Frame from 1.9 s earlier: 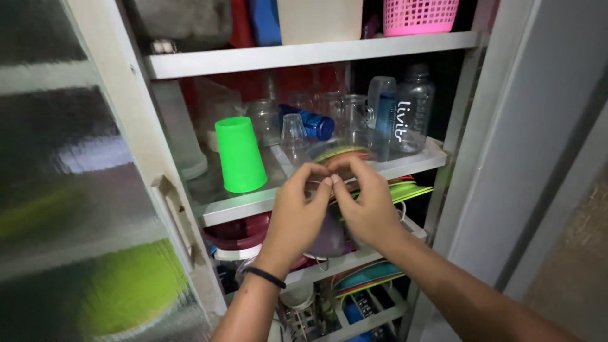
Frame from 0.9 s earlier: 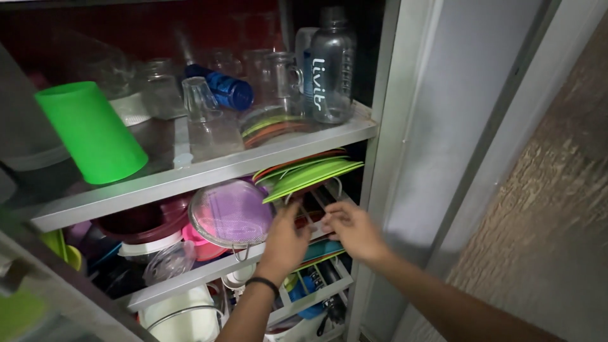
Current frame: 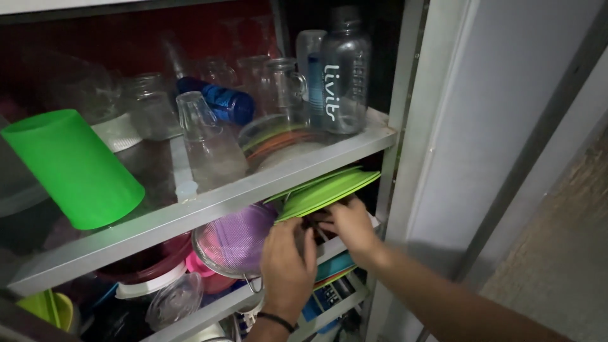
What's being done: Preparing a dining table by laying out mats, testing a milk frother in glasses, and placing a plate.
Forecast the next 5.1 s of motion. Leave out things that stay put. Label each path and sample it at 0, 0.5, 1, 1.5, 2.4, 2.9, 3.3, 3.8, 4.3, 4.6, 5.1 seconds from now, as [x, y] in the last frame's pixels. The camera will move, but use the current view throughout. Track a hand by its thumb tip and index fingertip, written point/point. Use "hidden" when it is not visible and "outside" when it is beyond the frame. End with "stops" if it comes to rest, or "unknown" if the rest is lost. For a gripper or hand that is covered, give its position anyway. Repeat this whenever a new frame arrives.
lime green plastic plate: [329, 195] [347, 186] [341, 192] [316, 248] hidden hidden hidden hidden hidden hidden hidden
frosted glass cabinet door: [561, 242] [561, 242] [561, 242] [561, 242] [561, 242] [561, 242] [561, 242] outside outside outside [448, 262]
left hand: [309, 232]/[300, 217] [314, 206]/[317, 188] [311, 186]/[314, 169] [286, 204]/[288, 184] outside outside outside unknown
right hand: [328, 200]/[320, 197] [335, 191]/[325, 193] [352, 186]/[338, 179] [398, 244]/[373, 229] outside unknown

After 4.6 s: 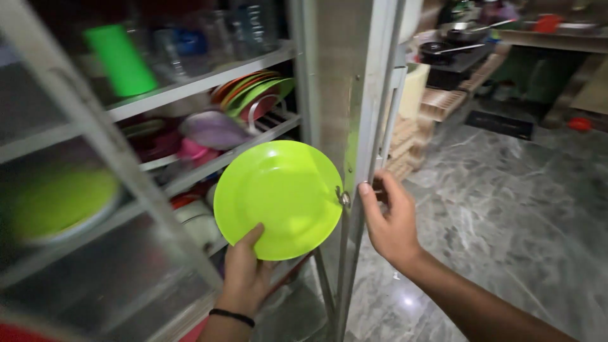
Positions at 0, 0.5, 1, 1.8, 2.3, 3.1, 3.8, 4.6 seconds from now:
lime green plastic plate: [278, 199] [220, 189] [188, 179] [184, 156] [182, 157] [164, 209] outside hidden
frosted glass cabinet door: [342, 128] [298, 105] [259, 96] [232, 85] [230, 87] [238, 107] hidden hidden
left hand: [259, 226]/[261, 214] [213, 212]/[209, 205] [178, 200]/[175, 196] [178, 171]/[174, 171] [177, 172]/[171, 176] [170, 229]/[162, 232] outside unknown
right hand: [366, 185]/[364, 177] [271, 143]/[283, 129] [203, 123]/[222, 114] [180, 108]/[193, 110] [177, 112]/[191, 113] [176, 175]/[170, 179] [133, 333]/outside unknown

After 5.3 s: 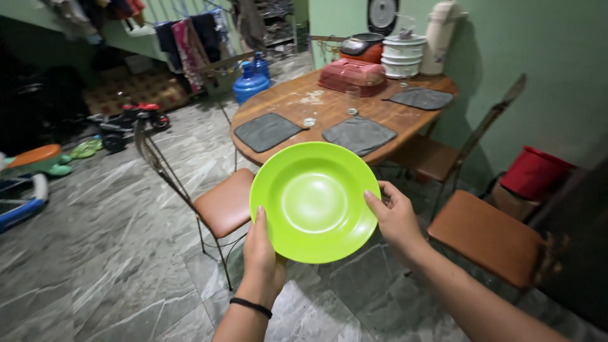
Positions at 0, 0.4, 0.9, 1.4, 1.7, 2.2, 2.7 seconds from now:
lime green plastic plate: [314, 201] [282, 176] [250, 145] [245, 123] [248, 115] stops
left hand: [259, 210]/[276, 202] [233, 185]/[247, 181] [216, 154]/[225, 155] [220, 135]/[224, 131] [228, 128]/[228, 125] [235, 131]/[232, 128] [229, 127]/[227, 125]
right hand: [367, 193]/[362, 189] [325, 165]/[321, 162] [284, 137]/[279, 139] [275, 120]/[270, 119] [275, 112]/[273, 112] [276, 116]/[275, 115] [269, 120]/[270, 120]

